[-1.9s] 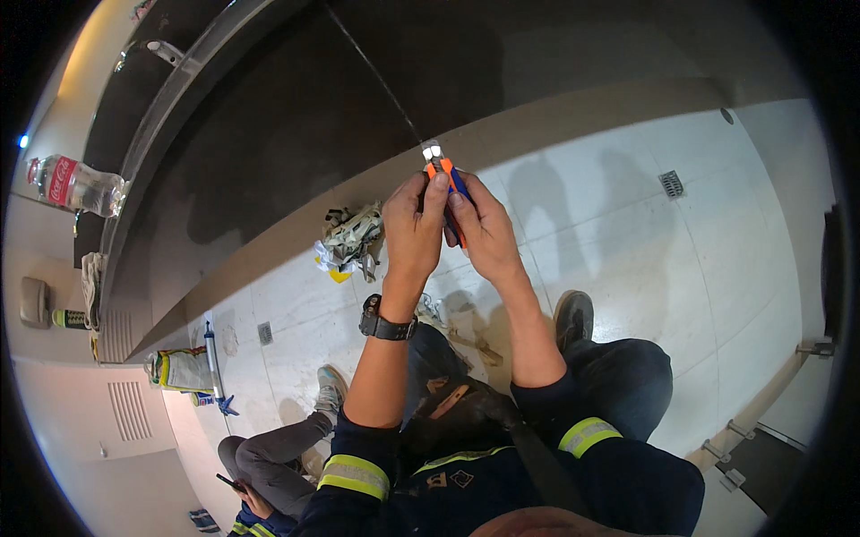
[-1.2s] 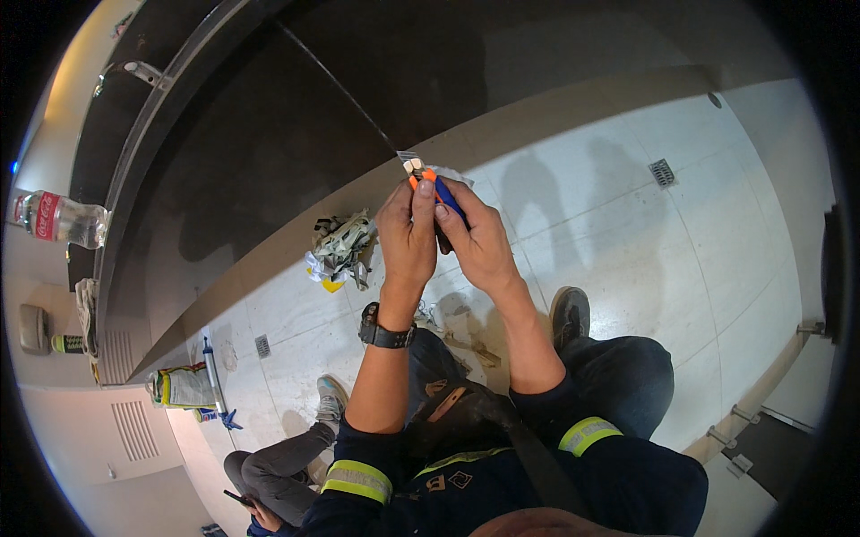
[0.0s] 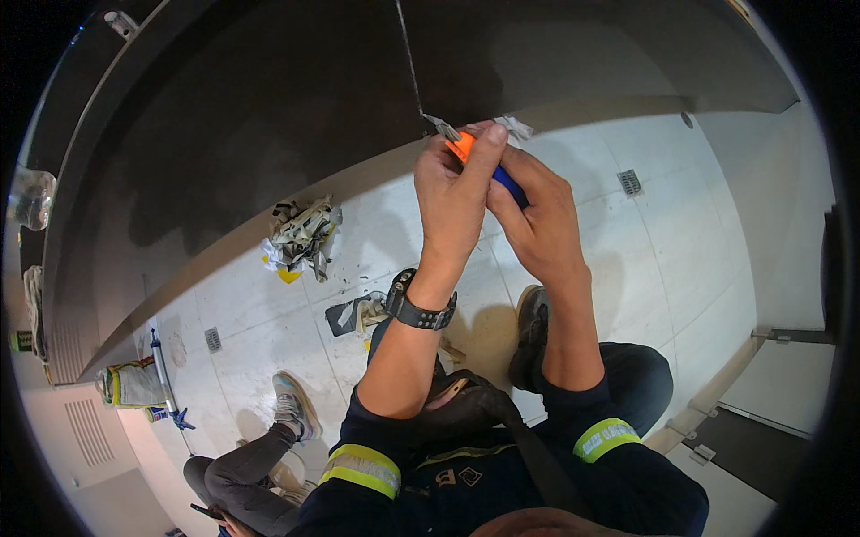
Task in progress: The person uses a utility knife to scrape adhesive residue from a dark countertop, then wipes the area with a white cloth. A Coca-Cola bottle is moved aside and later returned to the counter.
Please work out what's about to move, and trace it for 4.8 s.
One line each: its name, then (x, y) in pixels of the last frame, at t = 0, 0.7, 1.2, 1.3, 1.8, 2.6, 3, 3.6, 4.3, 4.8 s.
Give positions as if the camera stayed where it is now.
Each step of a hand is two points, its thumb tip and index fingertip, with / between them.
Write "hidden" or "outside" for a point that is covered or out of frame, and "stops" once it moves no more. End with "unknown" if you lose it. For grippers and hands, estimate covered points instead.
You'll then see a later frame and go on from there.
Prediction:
orange and blue utility knife: (489, 166) (486, 182) (479, 171) (479, 174) (483, 193) hidden outside outside stops
small white cloth: (512, 130) (507, 132) (507, 133) (509, 134) (512, 136) (118, 101) (119, 30) (122, 51) (117, 76) (85, 79)
left hand: (495, 125)/(493, 140) (492, 148)/(483, 133) (487, 130)/(494, 141) (486, 132)/(492, 138) (477, 138)/(487, 129) (109, 183)/(116, 129) (143, 5)/(126, 44) (105, 45)/(101, 45) (93, 100)/(91, 87) (94, 66)/(98, 61)
right hand: (484, 184)/(486, 150) (479, 198)/(482, 158) (474, 191)/(477, 151) (475, 192)/(478, 150) (477, 206)/(482, 167) unknown

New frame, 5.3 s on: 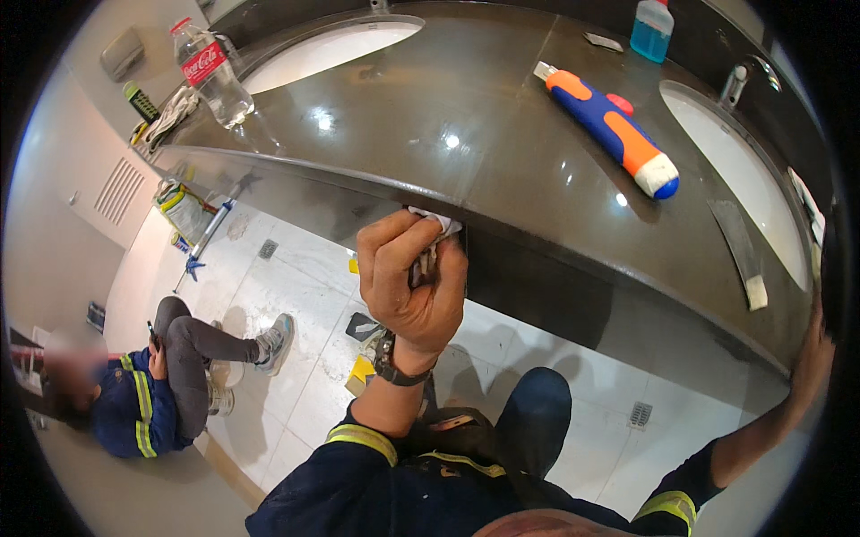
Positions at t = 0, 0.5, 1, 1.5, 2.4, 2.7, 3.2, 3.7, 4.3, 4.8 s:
small white cloth: (433, 235) (345, 184) (311, 190) (384, 185) (292, 191) (234, 188) (314, 220) (286, 205) (241, 197) (312, 216)
left hand: (450, 239)/(434, 224) (357, 194)/(346, 187) (292, 198)/(278, 188) (363, 195)/(358, 193) (326, 204)/(286, 183) (259, 180)/(247, 178) (362, 233)/(309, 208) (306, 203)/(278, 197) (241, 193)/(232, 192) (302, 210)/(287, 205)
right hand: (812, 309)/(823, 289) (809, 284)/(820, 267) (808, 275)/(820, 263) (806, 271)/(817, 259) (808, 262)/(816, 247) unknown

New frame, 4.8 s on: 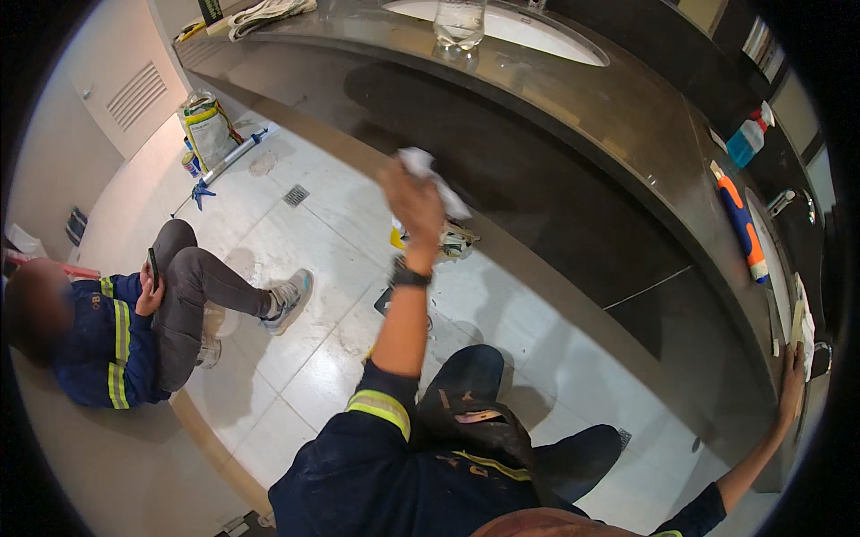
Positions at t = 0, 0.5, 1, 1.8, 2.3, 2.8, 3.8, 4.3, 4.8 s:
small white cloth: (431, 179) (349, 109) (312, 73) (472, 124) (379, 95) (631, 156) (367, 110) (357, 101) (342, 65)
left hand: (420, 168)/(405, 156) (339, 94)/(325, 91) (317, 65)/(306, 68) (488, 137)/(475, 113) (406, 119)/(385, 99) (631, 241)/(612, 133) (396, 133)/(372, 111) (358, 98)/(354, 92) (365, 70)/(354, 60)

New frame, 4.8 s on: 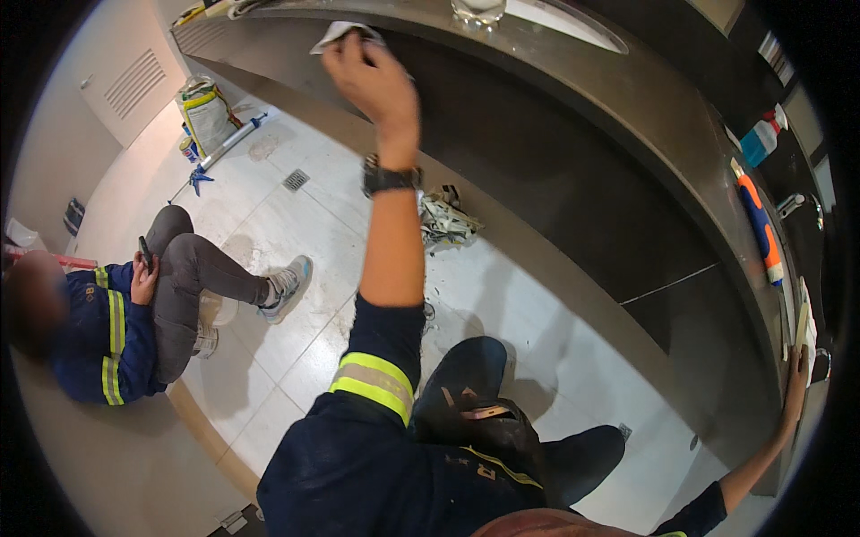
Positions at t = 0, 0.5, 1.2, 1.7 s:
small white cloth: (347, 38) (405, 51) (538, 157) (585, 194)
left hand: (372, 43)/(360, 33) (419, 70)/(391, 48) (605, 223)/(526, 124) (624, 269)/(594, 166)
right hand: (794, 359)/(800, 346) (796, 370)/(802, 352) (798, 372)/(807, 361) (797, 367)/(805, 353)

